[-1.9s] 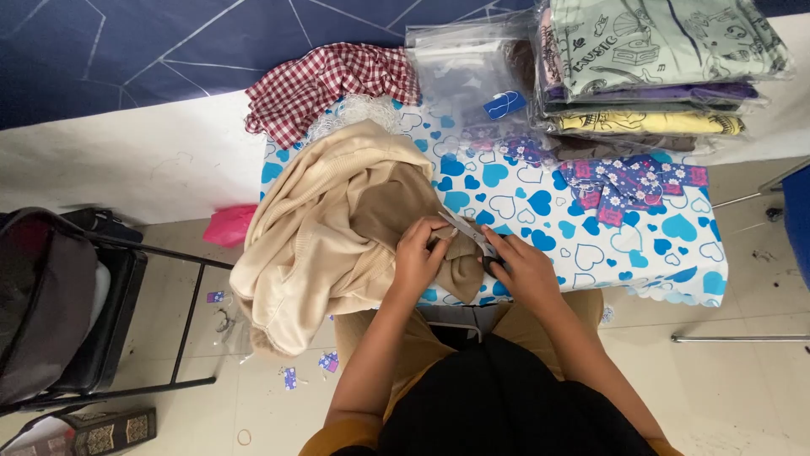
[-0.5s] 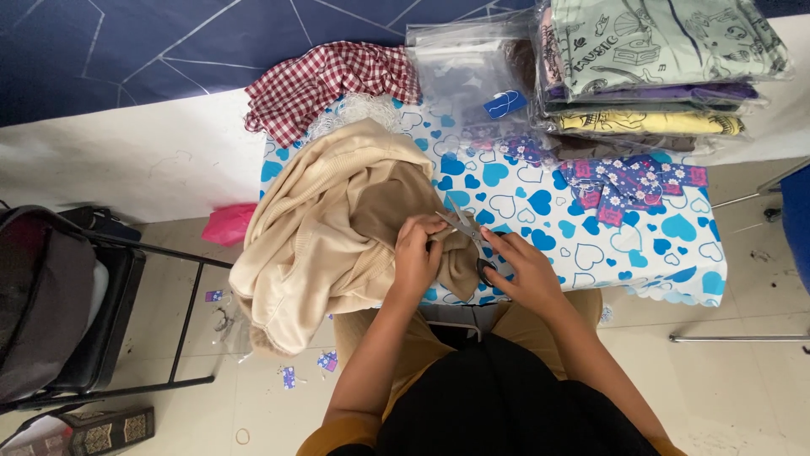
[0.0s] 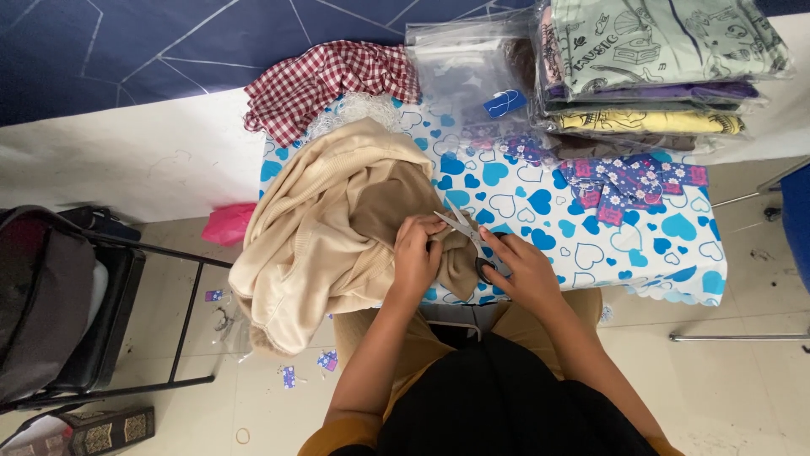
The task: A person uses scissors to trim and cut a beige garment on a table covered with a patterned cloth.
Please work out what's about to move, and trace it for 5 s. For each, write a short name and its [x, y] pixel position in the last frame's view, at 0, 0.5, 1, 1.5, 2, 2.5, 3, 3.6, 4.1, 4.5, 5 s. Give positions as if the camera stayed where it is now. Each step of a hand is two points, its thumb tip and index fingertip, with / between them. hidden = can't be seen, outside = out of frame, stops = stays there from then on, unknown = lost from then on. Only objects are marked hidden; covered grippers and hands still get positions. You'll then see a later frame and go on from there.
black-handled scissors: [476, 238] [475, 236] [511, 232] [566, 201] [483, 235] stops
right hand: [485, 264]/[479, 230] [486, 264]/[479, 231] [506, 245]/[503, 221] [551, 224]/[544, 213] [493, 259]/[489, 223] stops

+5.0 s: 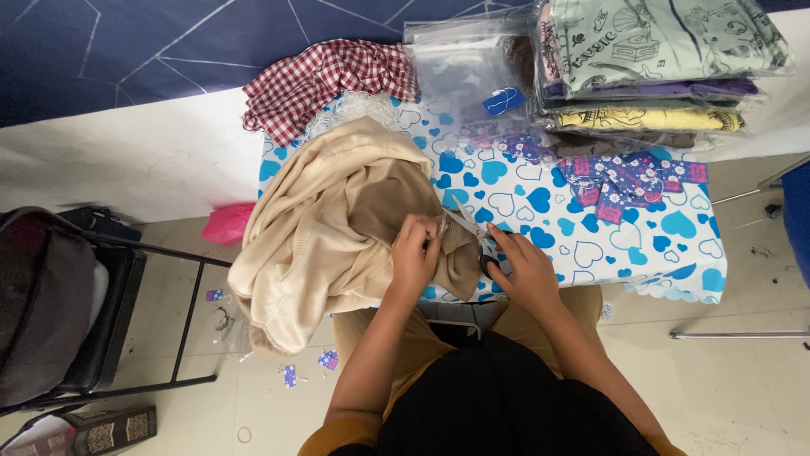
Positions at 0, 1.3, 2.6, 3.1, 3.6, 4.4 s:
black-handled scissors: [480, 236] [483, 236] [473, 239] [487, 236] [471, 239] [507, 238]
left hand: [442, 229]/[434, 237] [453, 240]/[440, 227] [441, 231]/[432, 238] [437, 230]/[427, 240] [440, 230]/[429, 239] [425, 229]/[415, 232]
right hand: [491, 262]/[488, 226] [494, 259]/[489, 224] [487, 260]/[480, 233] [495, 259]/[492, 222] [487, 262]/[481, 231] [504, 252]/[508, 217]

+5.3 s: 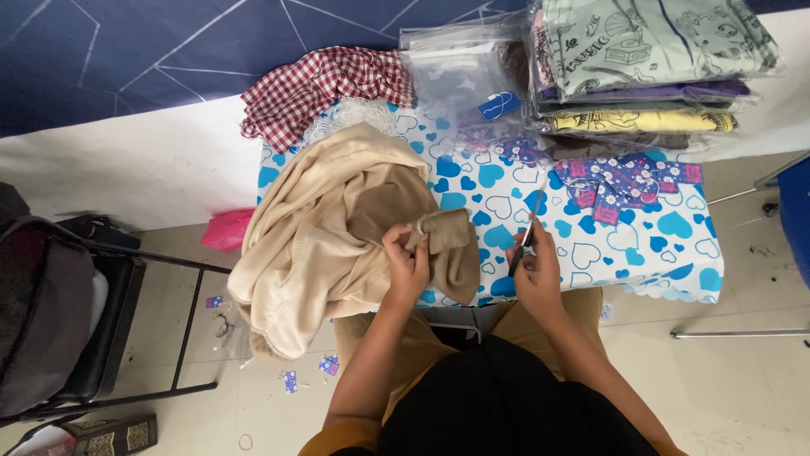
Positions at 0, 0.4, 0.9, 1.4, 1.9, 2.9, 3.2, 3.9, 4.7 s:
black-handled scissors: [526, 233] [497, 231] [483, 243] [482, 239] [484, 237] [483, 230] [460, 227] stops
left hand: [423, 236]/[408, 231] [426, 243]/[423, 229] [412, 223]/[414, 228] [429, 228]/[418, 213] [432, 225]/[423, 213] [412, 222]/[417, 225] [412, 220]/[410, 216] [420, 223]/[415, 213] [418, 222]/[414, 212]
right hand: [511, 250]/[532, 214] [494, 258]/[504, 222] [490, 271]/[494, 234] [490, 262]/[489, 230] [493, 263]/[496, 230] [491, 246]/[498, 220] [483, 246]/[472, 221] stops

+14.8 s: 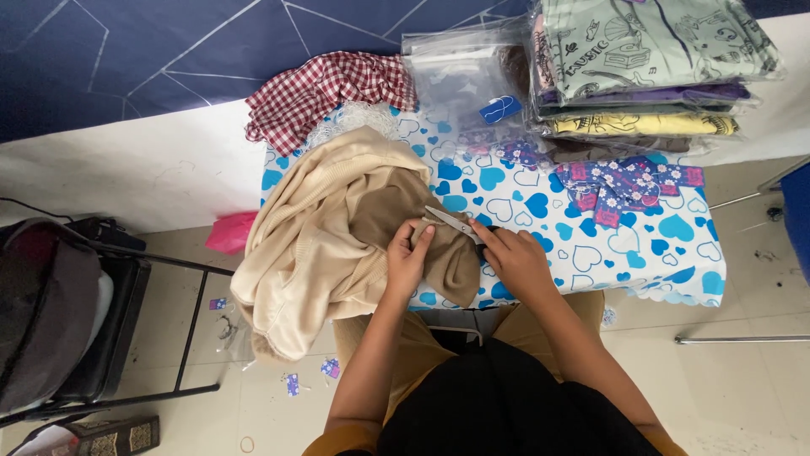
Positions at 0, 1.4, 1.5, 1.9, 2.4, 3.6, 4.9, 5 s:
left hand: [431, 225]/[431, 227] [431, 226]/[432, 230] [432, 226]/[432, 229] [431, 228]/[432, 229] [419, 223]/[423, 214] [415, 222]/[412, 218] [429, 226]/[414, 218] [430, 227]/[413, 218]

